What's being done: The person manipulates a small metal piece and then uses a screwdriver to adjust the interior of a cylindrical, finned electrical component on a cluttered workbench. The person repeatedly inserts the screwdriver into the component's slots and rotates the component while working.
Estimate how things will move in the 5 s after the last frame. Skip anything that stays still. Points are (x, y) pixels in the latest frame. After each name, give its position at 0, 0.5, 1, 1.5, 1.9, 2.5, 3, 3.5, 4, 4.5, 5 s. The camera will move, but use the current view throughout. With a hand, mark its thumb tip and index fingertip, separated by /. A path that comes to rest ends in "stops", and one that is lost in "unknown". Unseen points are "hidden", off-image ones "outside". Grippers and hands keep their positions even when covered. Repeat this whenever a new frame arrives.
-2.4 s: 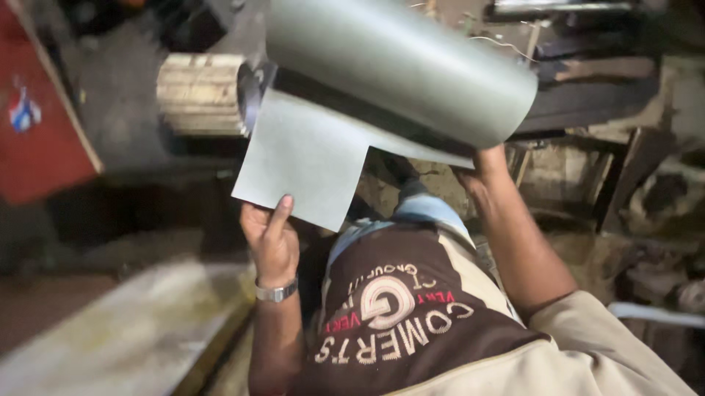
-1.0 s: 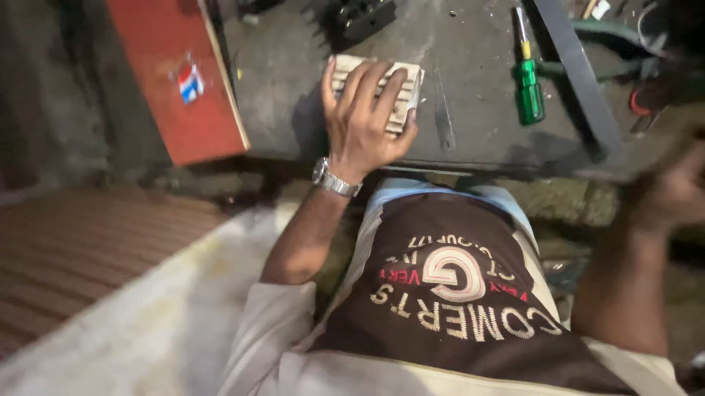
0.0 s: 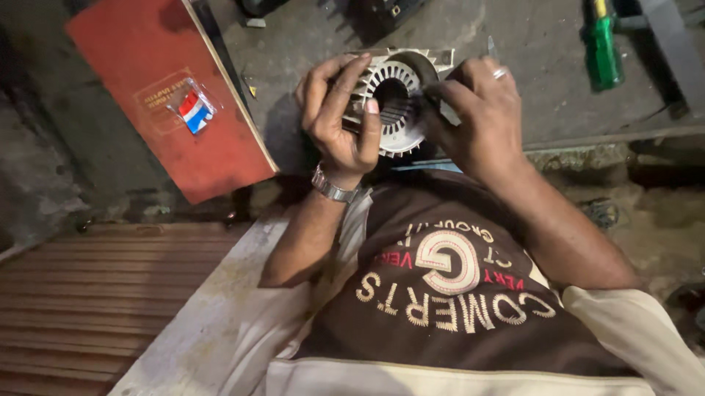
finned cylindrical motor stator housing: (388, 102) (423, 99) (443, 97) (451, 100) (442, 100) (453, 96) (457, 101) (451, 103) (457, 106) (468, 108) (464, 112)
thin metal blade tool: (491, 48) (491, 48) (491, 48) (501, 73) (494, 82) (482, 98) (481, 101) (497, 98) (477, 99) (481, 101) (510, 101)
left hand: (376, 102)/(364, 55) (423, 101)/(408, 55) (445, 97)/(428, 55) (461, 102)/(445, 60) (446, 103)/(428, 59) (460, 99)/(442, 55) (463, 104)/(445, 60) (453, 106)/(437, 63) (466, 110)/(449, 68) (486, 115)/(470, 72) (475, 117)/(458, 72)
right hand: (424, 112)/(432, 92) (487, 91)/(496, 66) (603, 71)/(639, 32) (516, 114)/(526, 90) (537, 121)/(532, 97) (506, 121)/(501, 101) (507, 118)/(500, 100) (520, 115)/(513, 97) (511, 124)/(497, 100) (513, 119)/(496, 95) (554, 128)/(531, 97)

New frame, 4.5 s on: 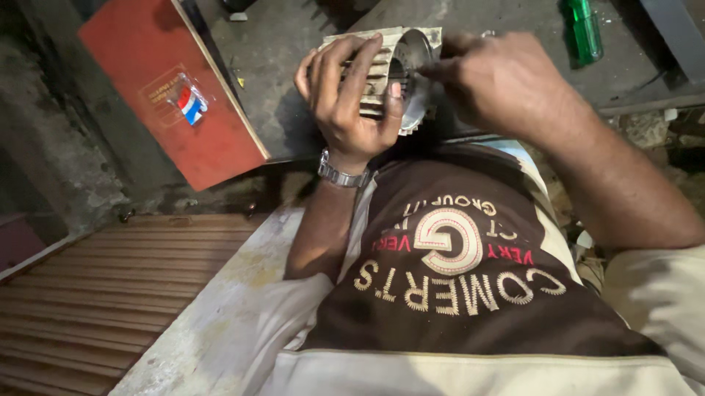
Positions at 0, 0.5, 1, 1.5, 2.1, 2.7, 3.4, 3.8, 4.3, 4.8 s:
finned cylindrical motor stator housing: (386, 79) (377, 83) (373, 86) (367, 90) (367, 88) (365, 84) (360, 86) (367, 84) (394, 66) (405, 92)
thin metal blade tool: (413, 73) (435, 65) (417, 77) (405, 85) (401, 81) (400, 83) (480, 44) (468, 59) hidden hidden
left hand: (394, 85)/(372, 39) (376, 87)/(356, 39) (365, 95)/(350, 43) (377, 94)/(362, 52) (377, 96)/(361, 54) (374, 91)/(361, 49) (333, 92)/(327, 48) (339, 89)/(333, 45) (406, 92)/(399, 56) (376, 92)/(373, 29)
right hand: (441, 90)/(422, 64) (475, 96)/(446, 63) (446, 86)/(440, 72) (403, 84)/(410, 75) (398, 86)/(409, 77) (399, 85)/(408, 79) (457, 58)/(459, 54) (440, 77)/(441, 65) (416, 109)/(419, 76) (435, 106)/(459, 48)

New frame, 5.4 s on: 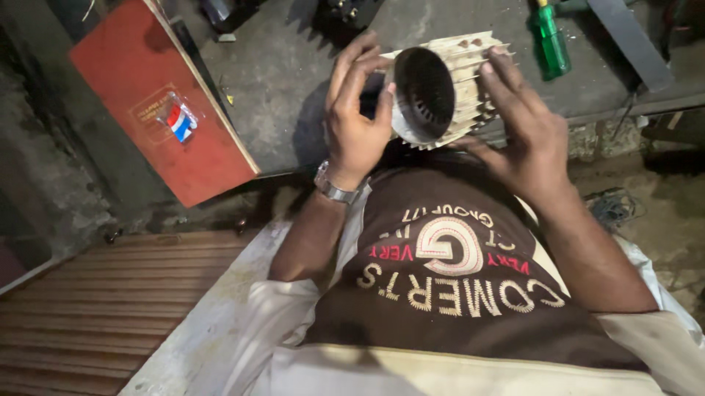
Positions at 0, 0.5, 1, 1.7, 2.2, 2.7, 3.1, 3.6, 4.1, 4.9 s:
finned cylindrical motor stator housing: (443, 90) (460, 83) (467, 89) (465, 90) (442, 86) (439, 83) (437, 83) (432, 83) stops
thin metal blade tool: hidden hidden hidden hidden (492, 150) (471, 151) (457, 155) (452, 156) (461, 157) (470, 154)
left hand: (392, 84)/(390, 62) (415, 80)/(419, 63) (425, 86)/(432, 70) (423, 87)/(429, 71) (406, 81)/(400, 73) (400, 83)/(389, 72) (384, 89)/(384, 85) (383, 87)/(381, 91) (385, 87)/(384, 77) (389, 88)/(391, 79)
right hand: (455, 144)/(486, 69) (464, 138)/(518, 61) (468, 138)/(517, 73) (464, 139)/(511, 73) (442, 137)/(477, 84) (428, 139)/(450, 86) (417, 141)/(433, 91) (410, 143)/(425, 93) (416, 142)/(435, 94) (425, 143)/(446, 94)

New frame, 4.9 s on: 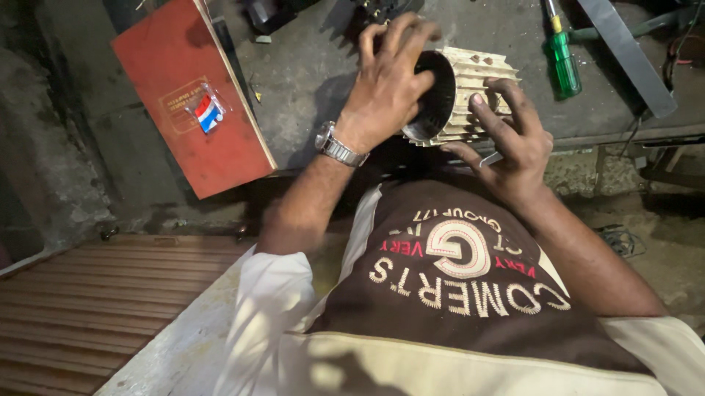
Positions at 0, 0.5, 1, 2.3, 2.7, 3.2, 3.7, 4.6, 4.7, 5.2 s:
finned cylindrical motor stator housing: (457, 96) (462, 99) (464, 103) (469, 100) (417, 93) (401, 96) (389, 94) (402, 88) stops
thin metal blade tool: (490, 160) (495, 162) (501, 164) (510, 162) (508, 141) (506, 117) (497, 113) (408, 102) (409, 102) (408, 107)
left hand: (414, 96)/(417, 87) (422, 90)/(418, 92) (419, 94)/(424, 87) (445, 92)/(430, 51) (458, 146)/(461, 60) (400, 144)/(408, 62) (386, 131)/(361, 53) (404, 130)/(373, 46) stops
right hand: (446, 148)/(473, 100) (452, 149)/(479, 100) (456, 152)/(488, 103) (464, 150)/(498, 101) (559, 91)/(576, 69) (495, 132)/(498, 116) (482, 126)/(483, 115) (421, 108)/(424, 83) (424, 108)/(425, 79) (421, 113)/(418, 77)

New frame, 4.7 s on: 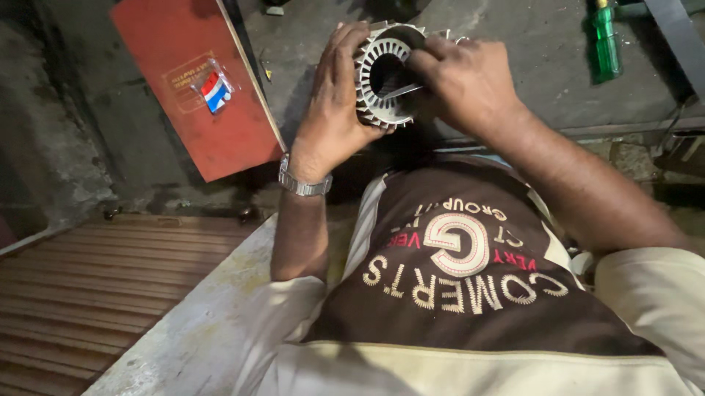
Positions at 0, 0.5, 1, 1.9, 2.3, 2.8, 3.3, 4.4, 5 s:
finned cylindrical motor stator housing: (394, 76) (394, 74) (389, 83) (392, 81) (403, 80) (406, 93) (408, 91) (433, 52) (434, 62)
thin metal blade tool: (402, 91) (400, 97) (387, 98) (526, 46) (520, 60) (529, 65) (512, 23) outside (566, 44)
left hand: (397, 121)/(363, 29) (394, 121)/(363, 27) (387, 130)/(364, 36) (393, 126)/(367, 32) (405, 134)/(411, 36) (406, 120)/(408, 65) (401, 74)/(403, 65) (371, 31)/(380, 19) (461, 76)/(467, 63)
right hand: (418, 98)/(419, 67) (415, 103)/(412, 64) (412, 91)/(408, 72) (520, 80)/(526, 49) (505, 89)/(513, 76) (518, 81)/(517, 68) (513, 53)/(509, 25) (580, 44)/outside (560, 71)/(583, 26)

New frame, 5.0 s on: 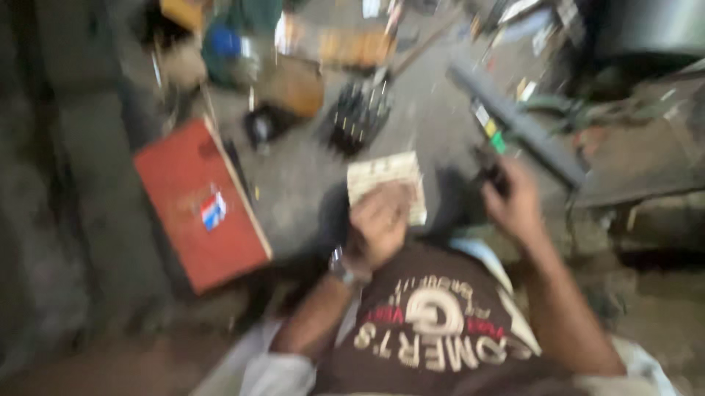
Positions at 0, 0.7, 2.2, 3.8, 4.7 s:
finned cylindrical motor stator housing: (387, 191) (414, 189) (523, 115) (511, 127) (453, 177)
thin metal blade tool: (485, 165) (566, 175) outside outside (540, 145)
left hand: (408, 199)/(410, 191) (472, 197)/(448, 162) (550, 122)/(496, 112) (535, 131)/(480, 122) (480, 176)/(462, 165)
right hand: (486, 183)/(493, 153) (565, 183)/(568, 159) outside outside unknown

